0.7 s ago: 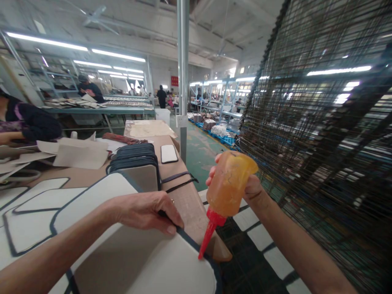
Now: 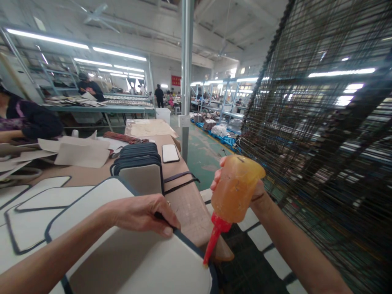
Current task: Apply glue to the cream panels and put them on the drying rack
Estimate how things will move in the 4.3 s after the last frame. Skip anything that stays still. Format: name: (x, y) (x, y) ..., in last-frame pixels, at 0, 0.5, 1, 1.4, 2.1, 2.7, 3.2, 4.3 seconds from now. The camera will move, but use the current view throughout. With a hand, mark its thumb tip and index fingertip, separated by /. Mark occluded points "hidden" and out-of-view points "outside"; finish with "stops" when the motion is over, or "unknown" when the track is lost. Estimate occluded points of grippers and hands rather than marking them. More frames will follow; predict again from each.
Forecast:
glue squeeze bottle with red nozzle: (234, 192) (241, 191) (239, 191) (237, 192) (241, 199) (242, 199) (246, 198) (229, 189)
cream panel with dark trim: (126, 249) (120, 247) (116, 245) (123, 246) (125, 249) (127, 241) (142, 223) (150, 217)
right hand: (252, 184)/(224, 164) (254, 190)/(236, 164) (249, 194)/(240, 171) (248, 195)/(235, 174) (251, 202)/(242, 175) (252, 202)/(243, 178) (253, 202)/(258, 180) (235, 191)/(237, 175)

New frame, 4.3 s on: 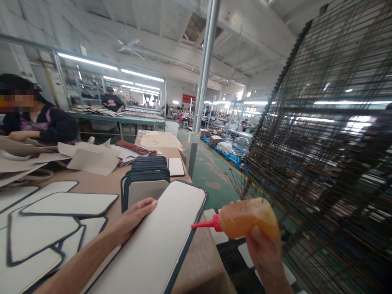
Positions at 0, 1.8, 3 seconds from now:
glue squeeze bottle with red nozzle: (245, 219) (269, 248) (302, 286)
cream panel with dark trim: (156, 241) (176, 226) (200, 195)
left hand: (161, 202)/(157, 210) (186, 180)/(185, 181) (187, 172)/(190, 172)
right hand: (252, 223)/(253, 203) (282, 258)/(265, 220) (291, 293)/(325, 284)

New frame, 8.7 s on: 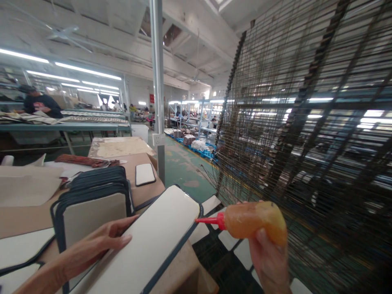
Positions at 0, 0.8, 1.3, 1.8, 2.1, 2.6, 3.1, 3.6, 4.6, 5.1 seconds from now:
glue squeeze bottle with red nozzle: (251, 221) (241, 222) (232, 227) (226, 231) (224, 235) (222, 245) (208, 272) (231, 203) (239, 200) (230, 207)
cream panel with dark trim: (147, 245) (145, 248) (142, 250) (141, 249) (142, 248) (145, 244) (147, 230) (151, 236) (182, 228) (180, 225)
left hand: (131, 240)/(150, 219) (140, 233)/(155, 213) (141, 230)/(155, 211) (142, 225)/(156, 210) (145, 220)/(157, 207) (149, 210)/(158, 201) (150, 202)/(156, 193) (152, 208)/(160, 197) (176, 216)/(182, 199) (176, 210)/(183, 195)
right hand: (257, 223)/(266, 204) (245, 224)/(252, 208) (237, 228)/(243, 209) (230, 234)/(236, 212) (229, 239)/(236, 215) (226, 251)/(230, 223) (222, 267)/(221, 237) (238, 204)/(241, 191) (243, 201)/(251, 192) (232, 210)/(246, 200)

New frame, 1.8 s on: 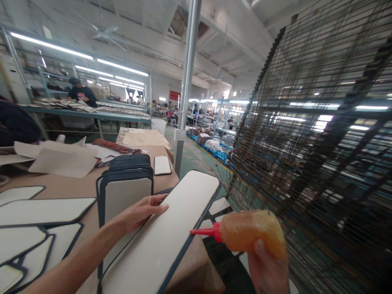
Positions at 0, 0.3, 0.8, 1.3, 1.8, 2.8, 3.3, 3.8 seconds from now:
glue squeeze bottle with red nozzle: (250, 232) (248, 235) (243, 244) (230, 266) (257, 206) (263, 205) (253, 210) (247, 226)
cream panel with dark trim: (167, 230) (168, 229) (170, 226) (172, 215) (176, 221) (202, 220) (199, 217) (198, 213)
left hand: (170, 209)/(179, 199) (172, 206)/(180, 197) (176, 198)/(181, 191) (177, 190)/(179, 184) (179, 196)/(183, 188) (199, 208)/(202, 193) (198, 202)/(202, 190) (196, 199)/(203, 188)
right hand: (256, 235)/(260, 215) (254, 240)/(260, 219) (249, 251)/(252, 225) (245, 264)/(242, 237) (267, 208)/(268, 195) (269, 206)/(277, 199) (256, 212)/(270, 206) (247, 231)/(266, 225)

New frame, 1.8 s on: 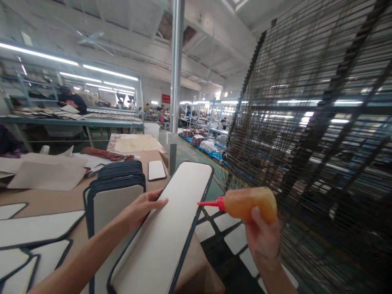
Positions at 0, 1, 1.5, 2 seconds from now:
glue squeeze bottle with red nozzle: (247, 204) (254, 202) (245, 208) (240, 225)
cream panel with dark trim: (168, 227) (196, 223) (193, 221) (192, 217)
left hand: (171, 202)/(176, 193) (192, 212)/(195, 196) (191, 206)/(196, 193) (190, 202)/(197, 191)
right hand: (256, 206)/(258, 193) (259, 204)/(267, 195) (247, 211)/(261, 203) (240, 230)/(258, 222)

